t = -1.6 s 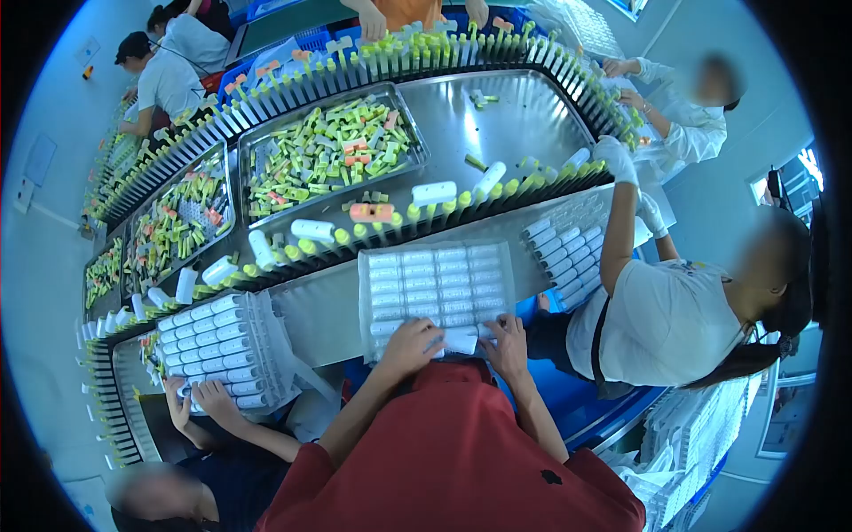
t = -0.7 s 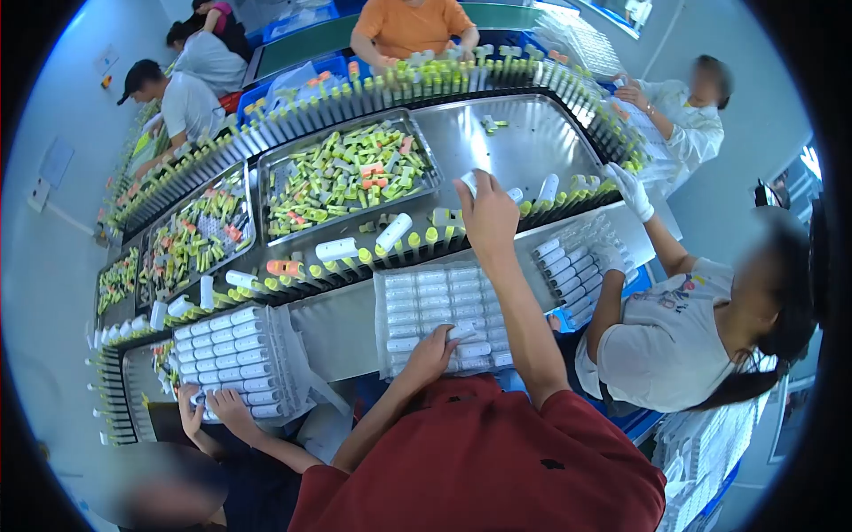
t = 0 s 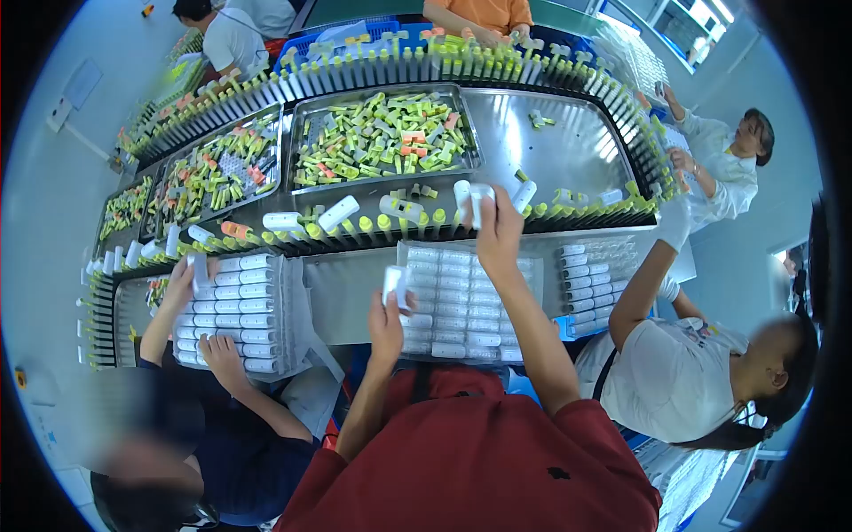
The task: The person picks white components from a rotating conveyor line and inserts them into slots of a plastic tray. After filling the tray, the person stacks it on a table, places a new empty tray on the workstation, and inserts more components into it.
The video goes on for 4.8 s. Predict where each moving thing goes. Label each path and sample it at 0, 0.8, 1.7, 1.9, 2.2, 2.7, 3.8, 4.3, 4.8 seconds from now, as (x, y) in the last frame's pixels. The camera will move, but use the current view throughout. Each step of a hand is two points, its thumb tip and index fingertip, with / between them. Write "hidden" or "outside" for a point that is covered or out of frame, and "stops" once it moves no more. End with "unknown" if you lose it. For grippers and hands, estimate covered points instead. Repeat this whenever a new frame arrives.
white plastic component: (482, 203) (288, 225) (288, 225) (288, 225) (288, 225) hidden hidden hidden hidden
white plastic component: (395, 286) (288, 209) (198, 244) (198, 244) (198, 244) hidden hidden hidden hidden
white plastic component: hidden (509, 312) (477, 194) (433, 197) (404, 197) (347, 208) hidden hidden hidden
white plastic component: (417, 322) (417, 322) (417, 322) (420, 313) (421, 306) (428, 297) (369, 210) (317, 205) (271, 220)
left hand: (392, 290)/(401, 290) (295, 207)/(285, 209) (374, 284)/(379, 282) (433, 310)/(431, 302) (437, 320)/(430, 304) (433, 303)/(425, 295) (377, 274)/(355, 253) (443, 349)/(440, 336) (453, 337)/(446, 330)
right hand: (483, 194)/(475, 188) (514, 301)/(501, 303) (470, 203)/(477, 185) (431, 214)/(440, 194) (394, 207)/(411, 197) (481, 338)/(483, 330) (371, 226)/(370, 210) (321, 230)/(327, 206) (524, 350)/(526, 340)

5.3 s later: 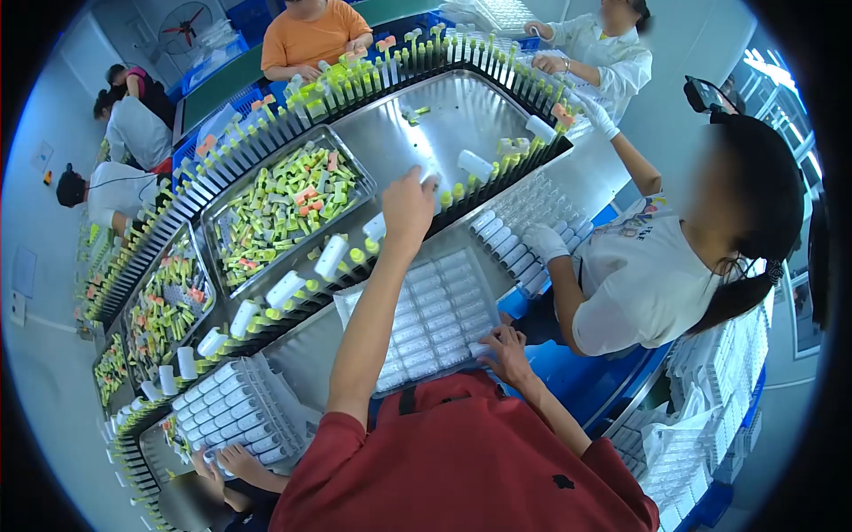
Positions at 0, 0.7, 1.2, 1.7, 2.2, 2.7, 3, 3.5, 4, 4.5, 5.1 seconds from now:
clear plastic tray with liner sheet: (426, 319) (426, 319) (426, 315) (417, 322) (418, 328) (449, 322) (599, 344) (717, 456) (675, 471) hidden hidden
white plastic component: (425, 177) (305, 277) hidden hidden hidden hidden hidden hidden hidden hidden hidden
white plastic component: hidden (339, 248) (260, 304) (260, 304) (260, 304) hidden hidden hidden hidden hidden hidden
white plastic component: (482, 347) (477, 180) (386, 196) (344, 243) (344, 243) (344, 243) (344, 243) hidden hidden hidden hidden
white plastic component: hidden hidden hidden hidden hidden hidden (361, 296) (367, 294) (362, 297) (369, 312) (372, 344)
left hand: (434, 180)/(420, 184) (366, 244)/(347, 227) (371, 354)/(341, 341) (352, 358)/(353, 349) (342, 350)/(344, 341) (334, 324)/(351, 333) (384, 303)/(380, 290) (377, 302)/(370, 286) (361, 295)/(357, 286) (376, 318)/(374, 310) (371, 337)/(371, 331)
right hand: (481, 359)/(483, 344) (469, 178)/(478, 181) (380, 206)/(393, 194) (444, 294)/(450, 275) (501, 313)/(503, 306) (548, 331)/(535, 315) (705, 360)/(711, 354) (694, 448)/(690, 443) (686, 418)/(685, 410) (650, 412)/(653, 407) (767, 290)/(770, 279)

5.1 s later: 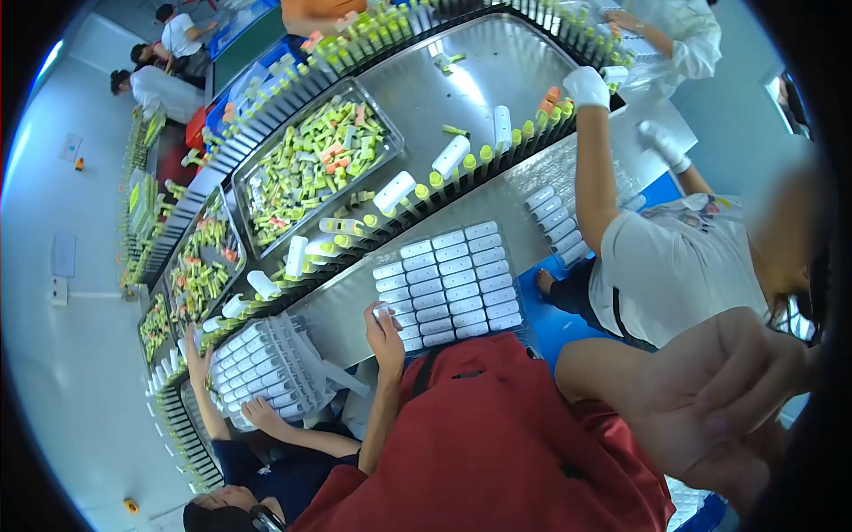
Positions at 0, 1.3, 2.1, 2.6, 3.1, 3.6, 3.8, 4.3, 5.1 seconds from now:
white plastic component: (385, 315) (370, 181) (362, 208) (362, 208) (362, 208) hidden hidden hidden hidden
white plastic component: (481, 230) (481, 230) (462, 187) (457, 197) (427, 144) (382, 175) (367, 200) (317, 245) hidden
white plastic component: hidden hidden hidden (383, 267) (382, 271) (378, 278) (370, 276) (424, 215) (336, 228)
left hand: (382, 310)/(384, 302) (383, 183)/(370, 163) (363, 247)/(341, 235) (406, 276)/(385, 263) (398, 279)/(379, 263) (384, 276)/(375, 270) (366, 274)/(358, 270) (431, 216)/(429, 212) (354, 236)/(328, 214)

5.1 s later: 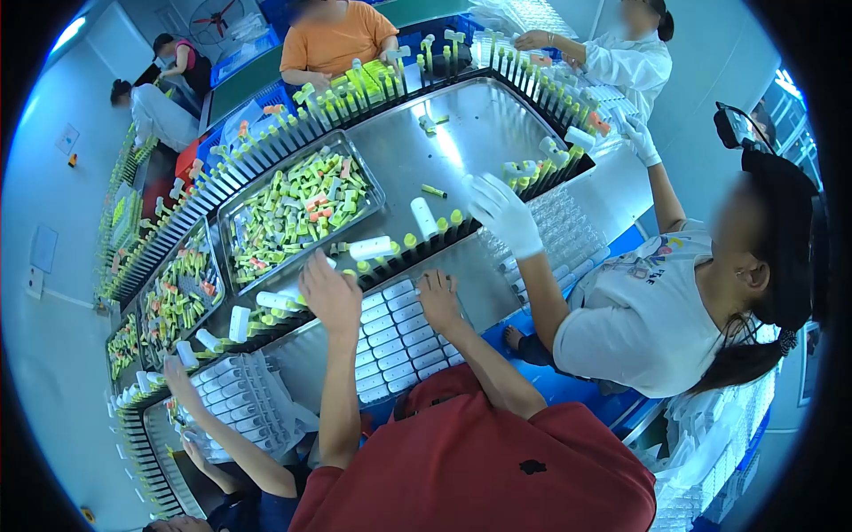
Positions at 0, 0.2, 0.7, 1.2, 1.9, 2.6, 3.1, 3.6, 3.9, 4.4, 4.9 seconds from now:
white plastic component: (324, 265) (297, 286) hidden hidden hidden hidden hidden hidden hidden hidden hidden
white plastic component: (431, 281) (427, 272) (445, 188) (376, 211) (313, 273) (313, 273) hidden hidden hidden hidden hidden
white plastic component: hidden hidden (347, 340) (350, 346) (389, 283) (290, 276) (248, 305) hidden hidden hidden hidden
white plastic component: hidden hidden hidden hidden hidden (429, 295) (426, 268) (373, 226) (328, 248) (293, 295) hidden
white plastic component: hidden hidden hidden hidden hidden (342, 333) (342, 333) (344, 340) (347, 339) (348, 337) (361, 256)
left hand: (340, 273)/(318, 250) (338, 301)/(304, 283) (378, 354)/(360, 340) (366, 348)/(356, 340) (388, 288)/(382, 277) (301, 271)/(287, 276) (278, 307)/(264, 299) (353, 348)/(342, 336) (357, 346)/(344, 335) (346, 333)/(348, 331) (368, 252)/(365, 252)
right hand: (420, 292)/(421, 282) (423, 266)/(428, 267) (435, 183)/(451, 186) (366, 233)/(377, 209) (420, 302)/(428, 285) (421, 305)/(427, 288) (423, 270)/(432, 269) (371, 238)/(379, 215) (315, 259)/(326, 230) (408, 316)/(409, 309) (431, 317)/(429, 308)

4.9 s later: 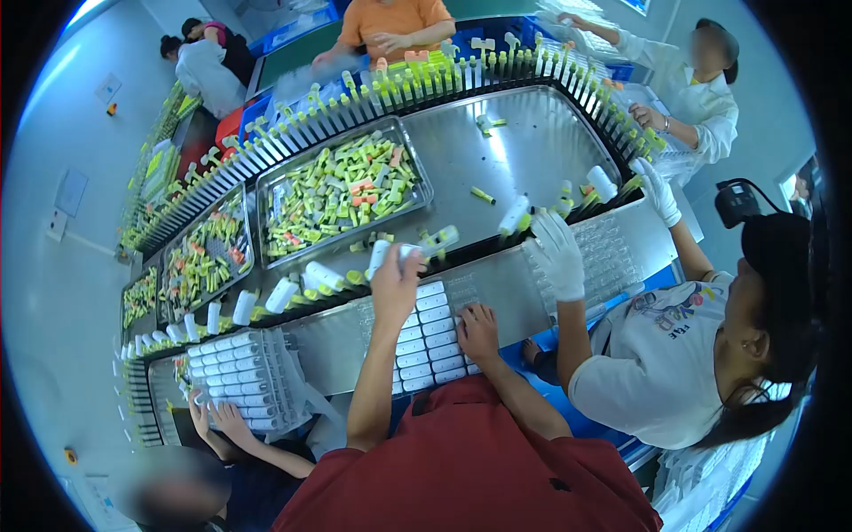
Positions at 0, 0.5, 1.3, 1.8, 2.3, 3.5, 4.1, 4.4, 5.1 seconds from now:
white plastic component: (407, 254) (382, 243) (290, 279) hidden hidden hidden hidden hidden hidden
white plastic component: (469, 319) (469, 314) (404, 224) (353, 266) hidden hidden hidden hidden hidden
white plastic component: hidden hidden (381, 348) (372, 342) (397, 333) (401, 324) (434, 244) (443, 232) (351, 259)
left hand: (414, 251)/(410, 250) (397, 245)/(382, 237) (392, 348)/(385, 339) (395, 351)/(387, 335) (391, 326)/(397, 323) (397, 316)/(403, 320) (442, 253)/(429, 235) (449, 236)/(439, 227) (361, 265)/(350, 263)
right hand: (461, 323)/(461, 314) (461, 318)/(459, 307) (399, 238)/(410, 227) (359, 303)/(368, 274) (464, 331)/(466, 323) (471, 328)/(472, 316) (470, 336)/(468, 342) (475, 335)/(470, 342) (472, 327)/(472, 336)

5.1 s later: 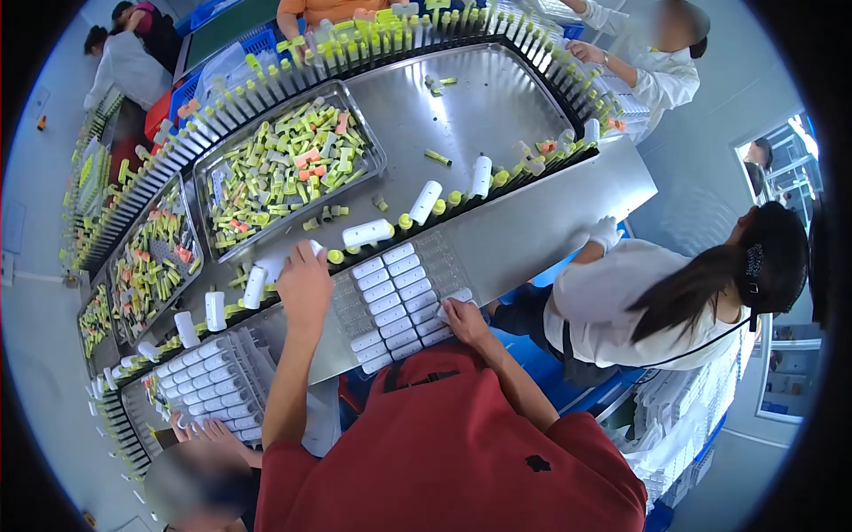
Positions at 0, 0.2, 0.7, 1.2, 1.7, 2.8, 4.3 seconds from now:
white plastic component: (457, 299) (457, 279) (441, 172) (378, 209) (322, 244) (322, 244) hidden
white plastic component: (366, 340) (366, 340) (354, 319) (364, 333) (357, 318) (364, 272) hidden
white plastic component: hidden hidden hidden hidden hidden (436, 306) (203, 312)
left hand: (323, 255)/(310, 254) (297, 260)/(285, 245) (354, 312)/(351, 302) (378, 339)/(367, 329) (359, 317)/(350, 310) (386, 286)/(372, 268) (204, 302)/(200, 302)
right hand: (444, 301)/(444, 309) (456, 278)/(447, 279) (422, 183)/(440, 179) (375, 230)/(391, 200) (448, 298)/(450, 290) (449, 302)/(448, 286) (385, 274)/(385, 255)

